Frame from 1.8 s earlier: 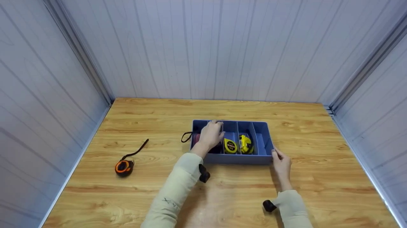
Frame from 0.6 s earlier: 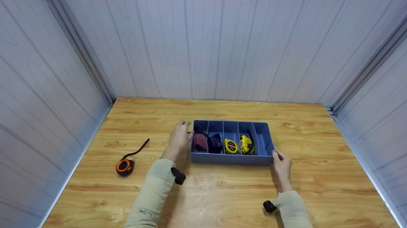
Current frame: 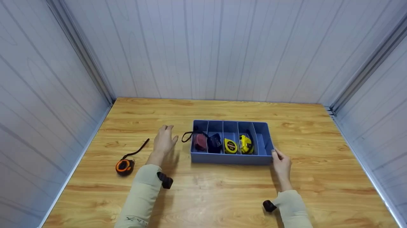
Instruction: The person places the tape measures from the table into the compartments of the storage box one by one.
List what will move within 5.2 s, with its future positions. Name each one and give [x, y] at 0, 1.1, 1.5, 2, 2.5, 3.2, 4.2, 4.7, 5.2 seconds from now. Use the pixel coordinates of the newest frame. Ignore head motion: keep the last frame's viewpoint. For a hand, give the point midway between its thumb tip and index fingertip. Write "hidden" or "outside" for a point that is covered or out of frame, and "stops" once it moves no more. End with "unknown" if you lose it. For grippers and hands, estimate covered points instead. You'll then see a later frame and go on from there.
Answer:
orange and black tape measure: [125, 167] [125, 167] [125, 167] [126, 166] [128, 165] [127, 164] [132, 159] [139, 155] [150, 152]
left hand: [174, 130] [146, 143] [138, 149] [133, 155] [131, 159] [128, 161] [133, 155] [140, 151] [151, 148]

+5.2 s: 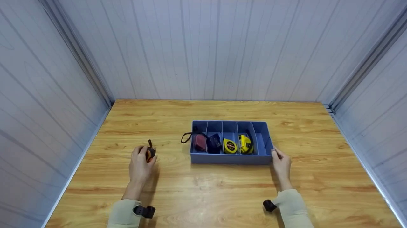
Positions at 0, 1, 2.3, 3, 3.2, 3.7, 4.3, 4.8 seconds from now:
orange and black tape measure: [149, 154] [169, 153] [192, 151] [205, 149] [207, 148] [215, 145] [226, 142] [235, 141]
left hand: [150, 150] [172, 148] [195, 145] [207, 142] [210, 141] [219, 138] [229, 135] [237, 133]

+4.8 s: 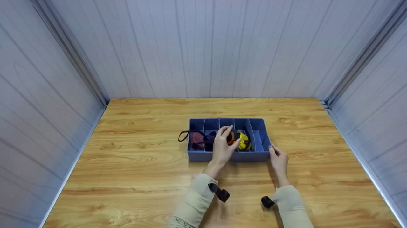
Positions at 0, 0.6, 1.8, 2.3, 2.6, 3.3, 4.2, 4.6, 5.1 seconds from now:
orange and black tape measure: [232, 138] [243, 136] [264, 136] [267, 139] [267, 139] [266, 139] [263, 140] [259, 137] [257, 135]
left hand: [235, 131] [245, 129] [266, 131] [269, 135] [269, 136] [268, 136] [263, 138] [261, 137] [260, 134]

